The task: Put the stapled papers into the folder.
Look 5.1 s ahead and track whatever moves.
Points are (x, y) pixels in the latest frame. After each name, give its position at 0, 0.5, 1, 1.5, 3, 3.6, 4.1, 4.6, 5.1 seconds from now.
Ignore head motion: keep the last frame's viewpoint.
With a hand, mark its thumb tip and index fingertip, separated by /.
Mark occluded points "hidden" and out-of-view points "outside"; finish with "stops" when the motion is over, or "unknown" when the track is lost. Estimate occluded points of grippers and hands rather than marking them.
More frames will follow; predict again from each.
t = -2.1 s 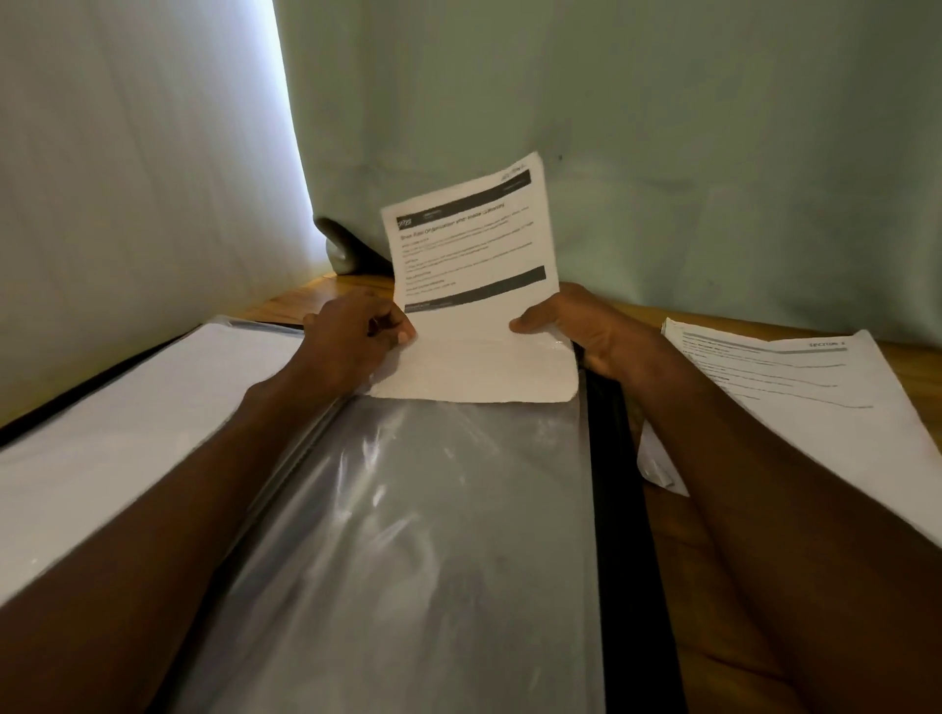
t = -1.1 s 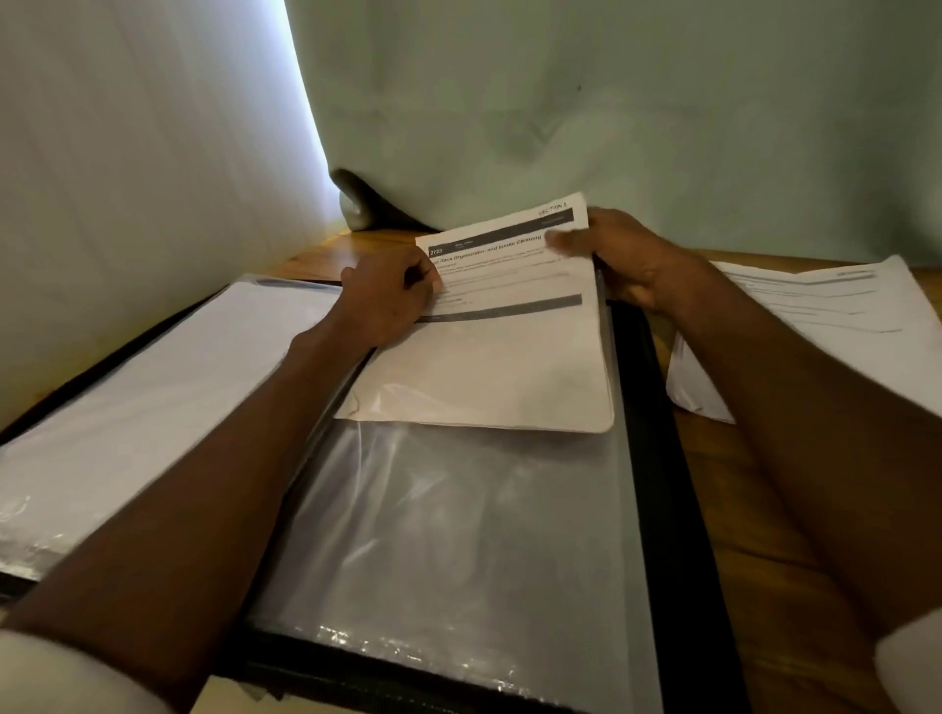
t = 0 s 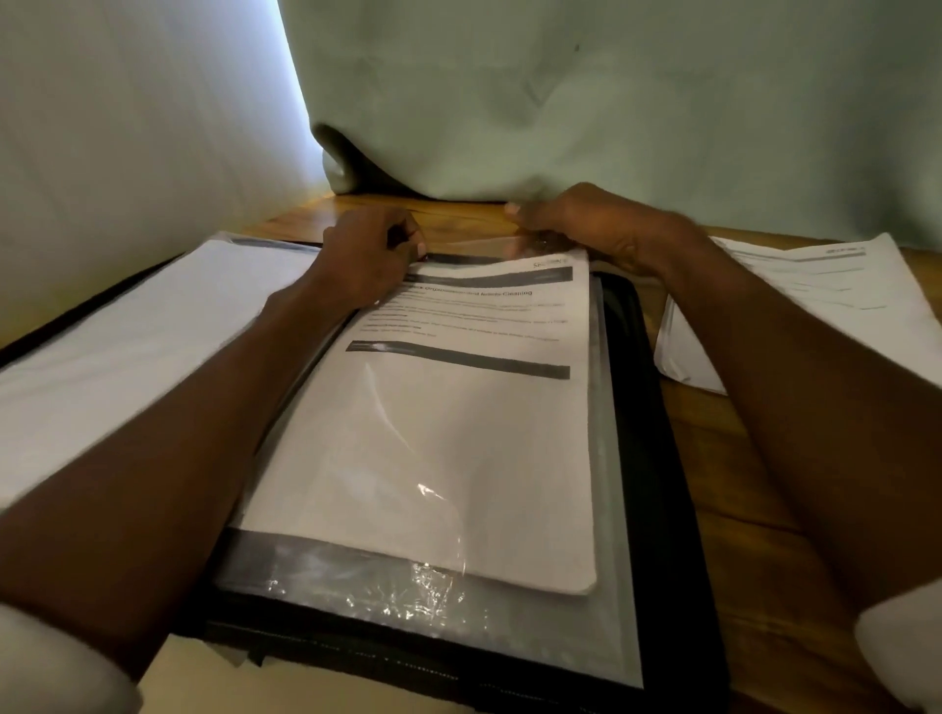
stapled papers with dark header bars: (449, 405) (444, 435) (462, 430) (439, 385) hidden hidden hidden hidden hidden
stapled papers with gray header bar: (824, 302) (824, 302) (824, 302) (824, 302) (824, 302) (789, 331) (783, 300) (877, 171) outside
black folder with clear sleeves: (294, 427) (294, 427) (294, 427) (298, 391) (336, 374) stops
left hand: (419, 243)/(421, 248) (422, 253)/(423, 257) (496, 267)/(466, 261) (581, 446)/(518, 419) (436, 358)/(406, 317) (763, 300)/(691, 278) (724, 256)/(703, 262) (783, 205)/(767, 193) (812, 227)/(791, 179)
right hand: (504, 214)/(516, 248) (482, 238)/(498, 271) (576, 277)/(556, 271) (645, 358)/(617, 322) (504, 308)/(483, 296) (877, 318)/(914, 299) (895, 289)/(937, 291) outside (941, 229)/outside

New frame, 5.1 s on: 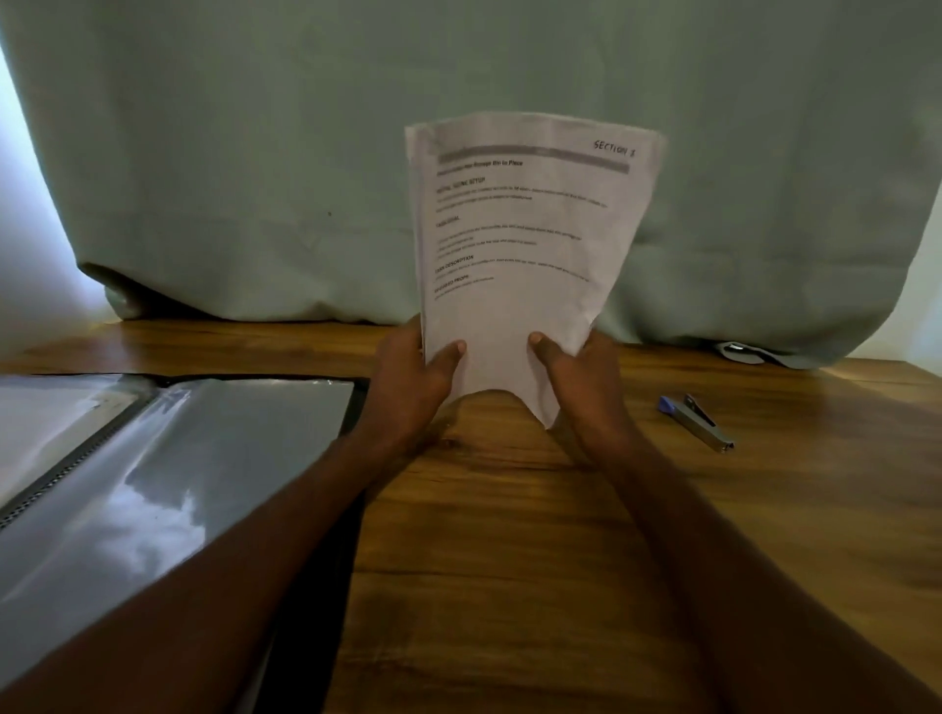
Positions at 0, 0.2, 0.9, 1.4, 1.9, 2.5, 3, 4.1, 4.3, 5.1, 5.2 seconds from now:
stapled papers with gray header bar: (515, 265) (526, 271) (393, 344) (356, 263) (384, 250) (309, 255) (320, 229) (289, 269) (291, 291) (276, 292) (271, 290)
left hand: (458, 340)/(446, 308) (456, 345)/(441, 321) (331, 382)/(345, 362) (210, 398)/(214, 379) (243, 368)/(241, 374) (243, 364)/(247, 362) (263, 365)/(265, 365) (260, 362)/(253, 366) (233, 358)/(239, 357) (171, 365)/(196, 359) (186, 367)/(201, 366)
right hand: (535, 336)/(543, 322) (525, 347)/(532, 337) (445, 368)/(440, 348) (367, 315)/(377, 307) (371, 302)/(387, 292) (334, 302)/(346, 279) (350, 279)/(356, 250) (328, 301)/(337, 276) (328, 318)/(335, 296) (319, 313)/(329, 298) (316, 310)/(325, 292)

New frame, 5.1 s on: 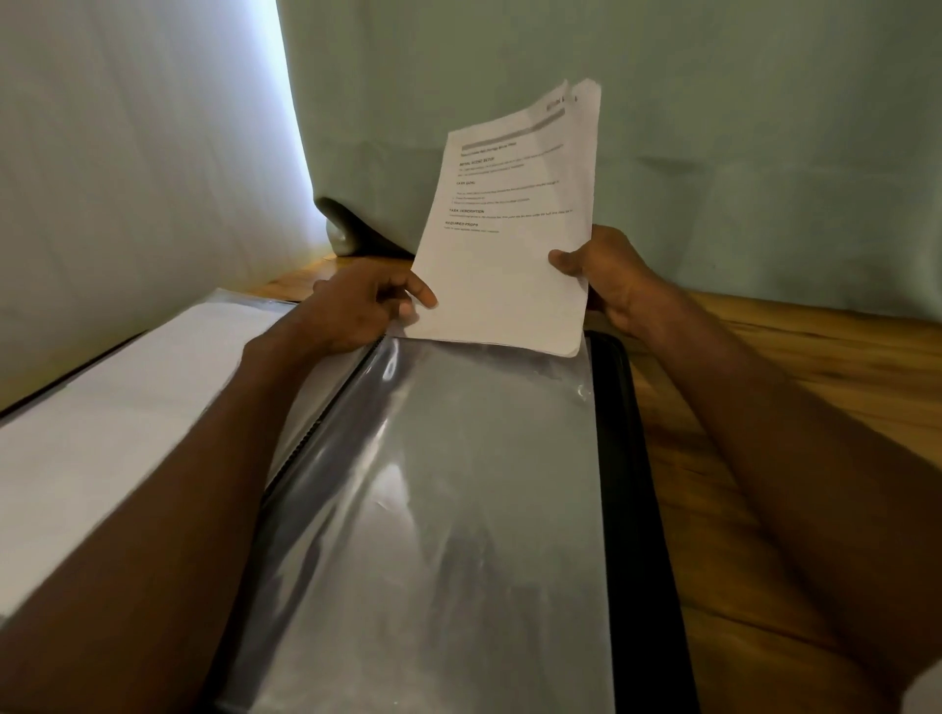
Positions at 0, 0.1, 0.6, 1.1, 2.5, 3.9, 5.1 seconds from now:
stapled papers with gray header bar: (508, 233) (504, 230) (505, 214) (483, 201) (501, 281) (484, 383) (441, 477)
left hand: (407, 308)/(430, 304) (421, 311)/(435, 311) (429, 315)/(430, 313) (418, 306)/(417, 308) (401, 315)/(418, 307) (466, 320)/(466, 324) (453, 311)/(449, 322)
right hand: (551, 260)/(556, 242) (549, 256)/(554, 236) (552, 243)/(555, 218) (547, 216)/(532, 193) (547, 316)/(525, 285) (560, 305)/(540, 281) (523, 317)/(535, 336)

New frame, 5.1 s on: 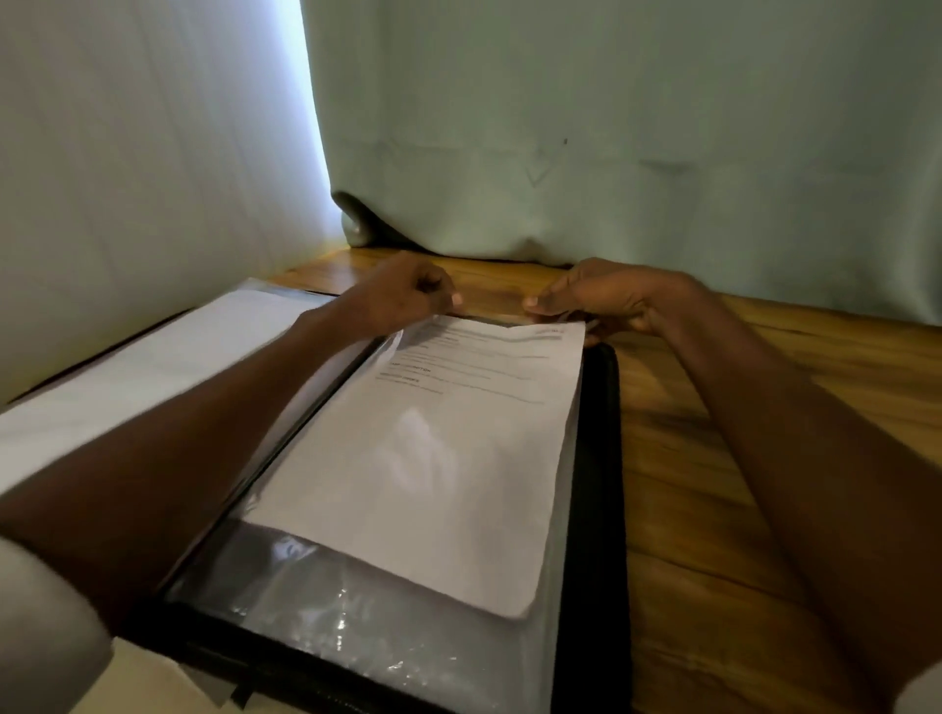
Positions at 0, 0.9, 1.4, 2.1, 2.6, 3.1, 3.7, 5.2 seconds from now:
stapled papers with gray header bar: (442, 449) (423, 485) (400, 476) (400, 476) hidden hidden hidden hidden
black folder with clear sleeves: (294, 456) (294, 456) (307, 443) (279, 428) (488, 474) (352, 379) (275, 332) (301, 348)
small blue and silver stapler: hidden hidden hidden outside outside outside hidden (852, 428)
left hand: (457, 300)/(453, 310) (437, 305)/(438, 304) (101, 431)/(26, 401) outside outside/(506, 609) (279, 491)/(306, 439) (217, 385)/(238, 369) (492, 386)/(473, 389)
right hand: (521, 307)/(532, 325) (525, 332)/(546, 320) (464, 405)/(502, 363) (387, 309)/(354, 340) (632, 465)/(639, 446) (390, 398)/(473, 363) (323, 334)/(387, 315) (795, 415)/(820, 409)

